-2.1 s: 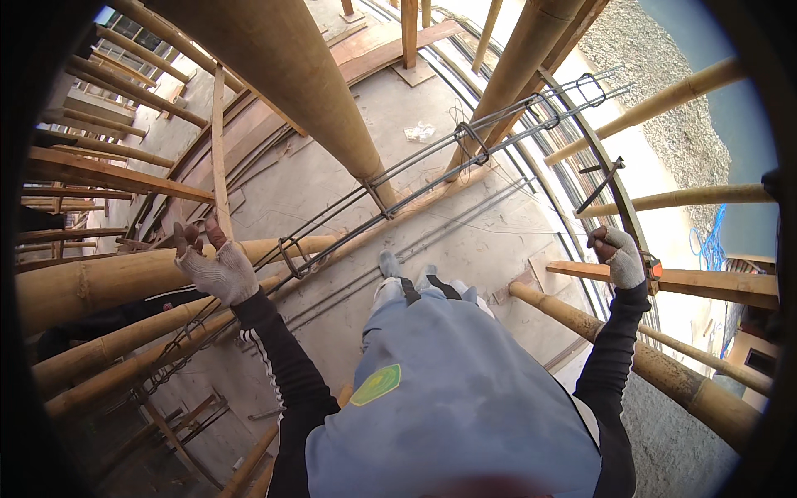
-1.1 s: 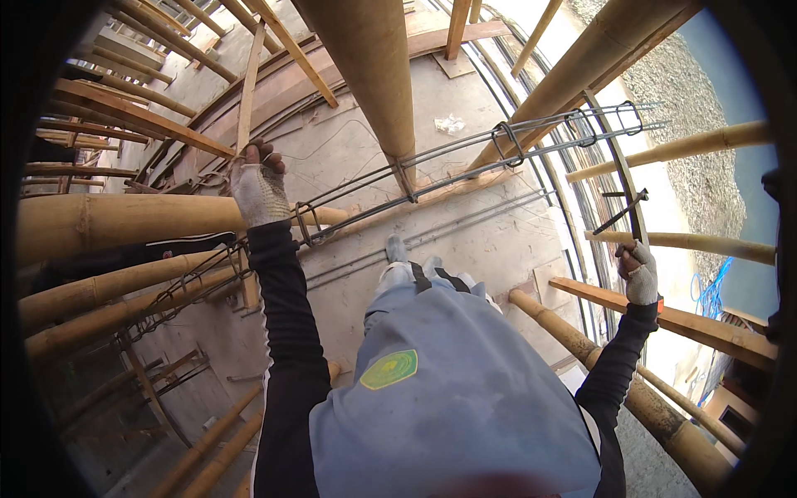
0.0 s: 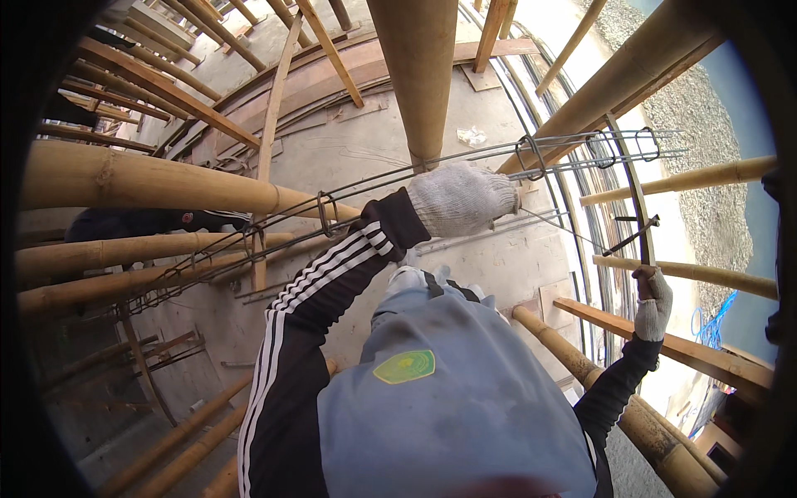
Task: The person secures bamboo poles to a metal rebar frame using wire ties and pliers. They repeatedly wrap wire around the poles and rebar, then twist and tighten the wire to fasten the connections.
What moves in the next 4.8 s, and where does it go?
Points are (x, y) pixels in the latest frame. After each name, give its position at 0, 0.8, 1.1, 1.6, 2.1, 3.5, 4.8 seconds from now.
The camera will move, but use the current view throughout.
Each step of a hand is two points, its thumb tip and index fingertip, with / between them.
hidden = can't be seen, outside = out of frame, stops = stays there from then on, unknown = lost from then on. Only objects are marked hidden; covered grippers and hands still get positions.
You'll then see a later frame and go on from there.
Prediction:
thin metal tie wire: (560, 228) (495, 201) (469, 200) (476, 219) (482, 229) (453, 233) (452, 213)
left hand: (498, 215)/(516, 205) (381, 166)/(382, 160) (344, 158)/(342, 154) (346, 156)/(325, 155) (401, 173)/(398, 165) (427, 239)/(426, 232) (419, 213)/(436, 196)
right hand: (641, 279)/(636, 274) (634, 286)/(629, 287) (612, 299)/(608, 298) (590, 301)/(586, 304) (562, 302)/(564, 288) (478, 248)/(471, 238) (471, 229)/(466, 225)

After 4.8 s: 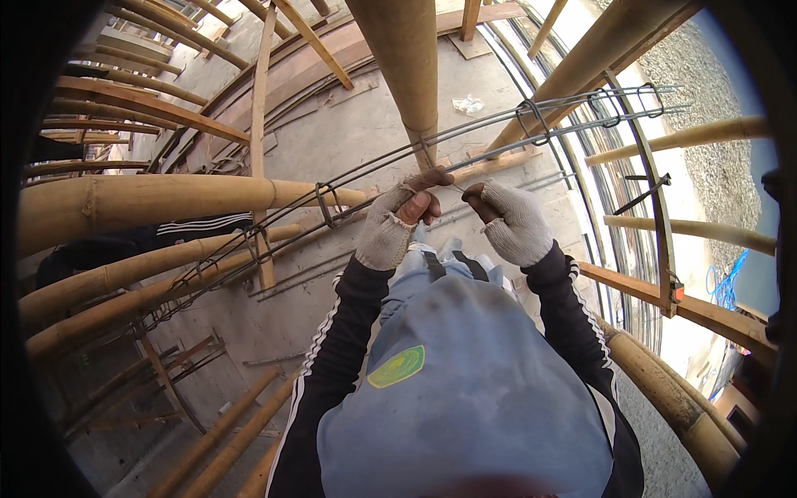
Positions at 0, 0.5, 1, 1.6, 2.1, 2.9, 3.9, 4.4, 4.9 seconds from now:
thin metal tie wire: (456, 187) (459, 195) (383, 237) (369, 273) (419, 233) (438, 226) (392, 220) (358, 130) (382, 145)
left hand: (421, 191)/(437, 171) (425, 168)/(447, 163) (148, 311)/(157, 307) (290, 359)/(299, 362) (431, 245)/(431, 219) (401, 240)/(406, 240) (384, 227)/(390, 211) (314, 140)/(321, 136) (355, 132)/(362, 135)
right hand: (478, 202)/(472, 198) (466, 205)/(463, 203) (520, 210)/(516, 202) (512, 209)/(506, 201) (447, 242)/(435, 234) (490, 213)/(479, 208) (437, 215)/(425, 203) (518, 173)/(517, 164) (491, 183)/(493, 179)

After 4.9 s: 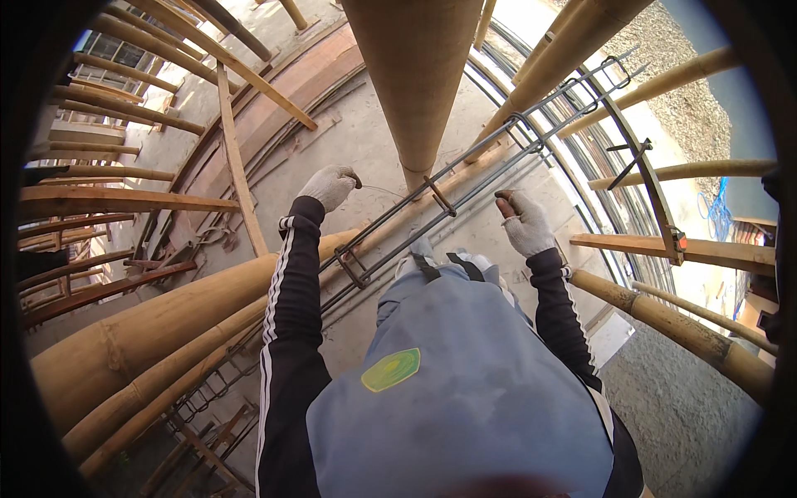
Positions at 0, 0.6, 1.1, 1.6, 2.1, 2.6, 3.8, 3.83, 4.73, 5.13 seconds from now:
thin metal tie wire: (381, 189) (423, 187) (403, 189) (369, 189) (644, 231) (685, 175) (648, 178) (647, 180) hidden hidden
left hand: (350, 184)/(357, 184) (406, 187)/(412, 191) (373, 183)/(382, 183) (311, 211)/(316, 202) (620, 218)/(613, 213) (728, 149)/(723, 152) (644, 185)/(650, 182) (643, 185)/(650, 182) (629, 180)/(635, 168) (630, 178)/(640, 167)
right hand: (500, 203)/(499, 198) (465, 193)/(469, 192) (480, 191)/(482, 190) (533, 249)/(531, 248) (560, 280)/(558, 277) (622, 193)/(635, 175) (639, 187)/(637, 185) (637, 188)/(634, 186) (587, 263)/(588, 260) (558, 358)/(552, 360)

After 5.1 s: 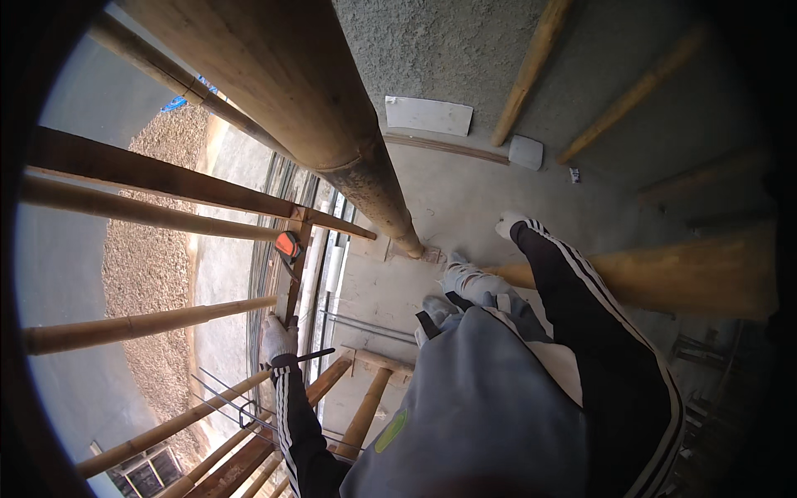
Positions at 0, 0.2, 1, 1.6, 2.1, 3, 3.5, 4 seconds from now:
left hand: (295, 322)/(274, 318) (297, 326)/(262, 313) (412, 278)/(394, 288) (408, 221)/(408, 232) (323, 181)/(323, 181) (242, 131)/(244, 136) (190, 75)/(190, 77) (206, 88)/(208, 90)
right hand: (501, 228)/(505, 224) (496, 227)/(501, 225) (501, 160)/(499, 163) (319, 37)/(318, 38) (294, 73)/(294, 76) (228, 62)/(229, 63) (273, 64)/(276, 66) (242, 29)/(242, 30)

